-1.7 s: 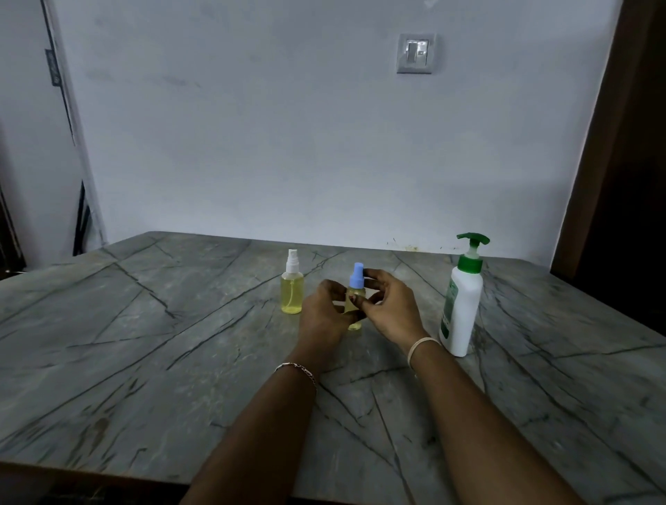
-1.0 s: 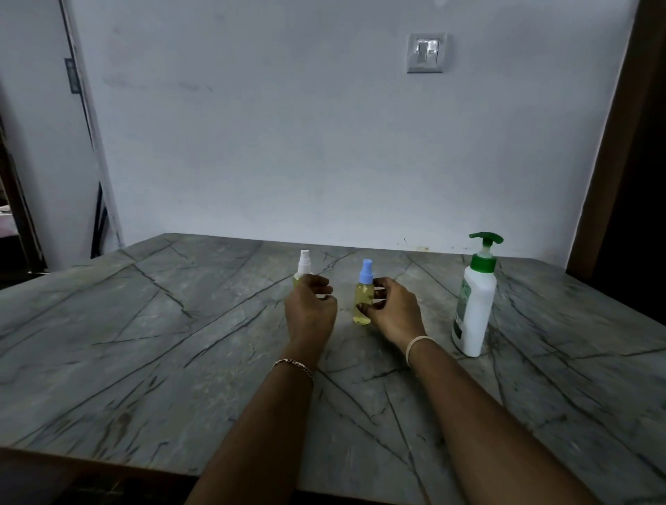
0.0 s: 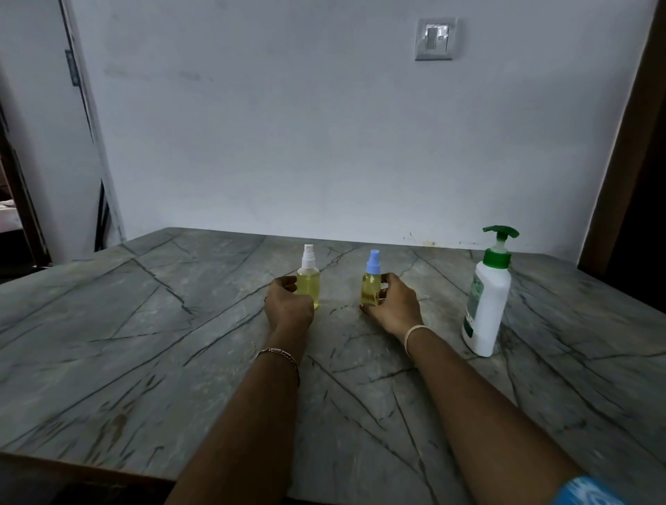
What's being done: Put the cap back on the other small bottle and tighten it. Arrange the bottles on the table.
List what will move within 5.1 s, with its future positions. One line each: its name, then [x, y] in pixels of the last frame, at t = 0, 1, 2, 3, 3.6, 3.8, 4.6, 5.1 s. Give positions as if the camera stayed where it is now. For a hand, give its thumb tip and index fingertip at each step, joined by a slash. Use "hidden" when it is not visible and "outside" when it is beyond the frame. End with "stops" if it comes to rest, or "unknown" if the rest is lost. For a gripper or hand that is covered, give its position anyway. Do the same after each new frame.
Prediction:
white soap bottle with green pump: [488, 297] [488, 297] [469, 285] [454, 278] stops
left hand: [310, 301]/[292, 279] [367, 306]/[371, 296] [384, 325]/[382, 318] [366, 312]/[361, 302] [366, 311]/[364, 298] [362, 314]/[373, 302] [341, 295]/[331, 280] [310, 303]/[281, 283]
right hand: [360, 305]/[376, 285] [415, 306]/[427, 293] [458, 306]/[480, 284] [452, 304]/[448, 281] [424, 307]/[466, 274] [420, 303]/[470, 269] [437, 279]/[492, 246] [361, 303]/[391, 257]

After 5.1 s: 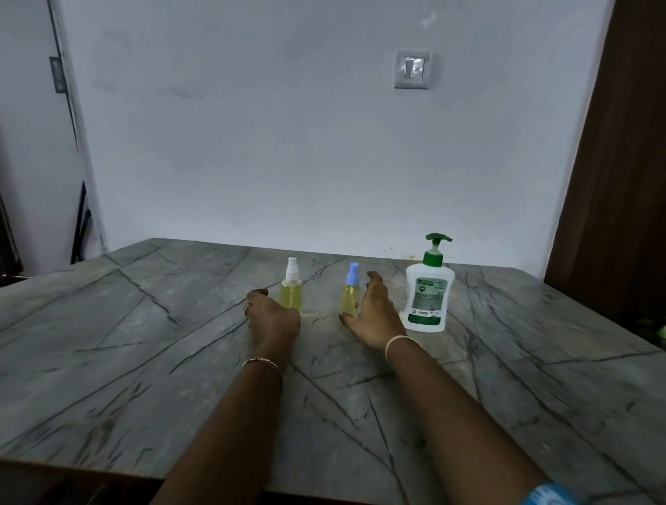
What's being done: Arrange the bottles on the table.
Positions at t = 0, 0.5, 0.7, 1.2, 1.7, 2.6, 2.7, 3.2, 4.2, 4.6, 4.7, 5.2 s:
left hand: [293, 314]/[265, 294] [303, 318]/[283, 301] [308, 316]/[286, 300] [307, 316]/[287, 299] [305, 318]/[286, 296] [320, 320]/[309, 314] [326, 320]/[320, 316] [369, 340]/[364, 333] [376, 346]/[378, 334] [377, 348]/[378, 335] stops
right hand: [341, 314]/[370, 270] [342, 312]/[358, 291] [342, 313]/[356, 294] [342, 314]/[355, 295] [343, 313]/[354, 296] [357, 326]/[373, 303] [365, 326]/[377, 307] [410, 347]/[411, 331] [393, 316]/[440, 296] [393, 321]/[439, 297] stops

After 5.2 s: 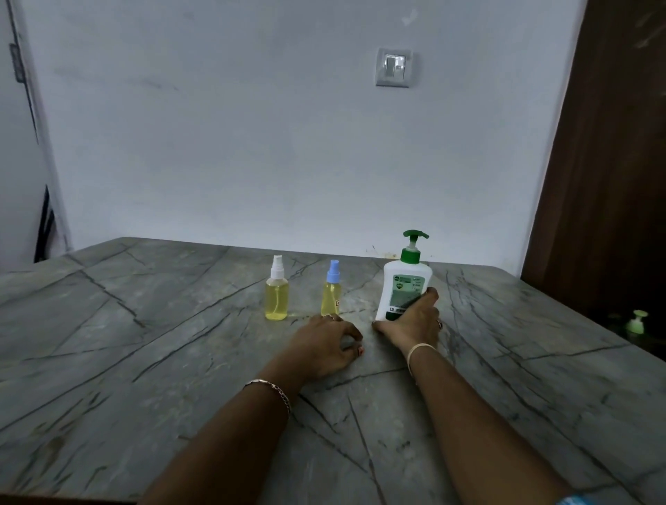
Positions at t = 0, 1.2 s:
left hand: [363, 345]/[361, 332] [397, 332]/[380, 311]
right hand: [373, 322]/[423, 291] [407, 332]/[418, 312]

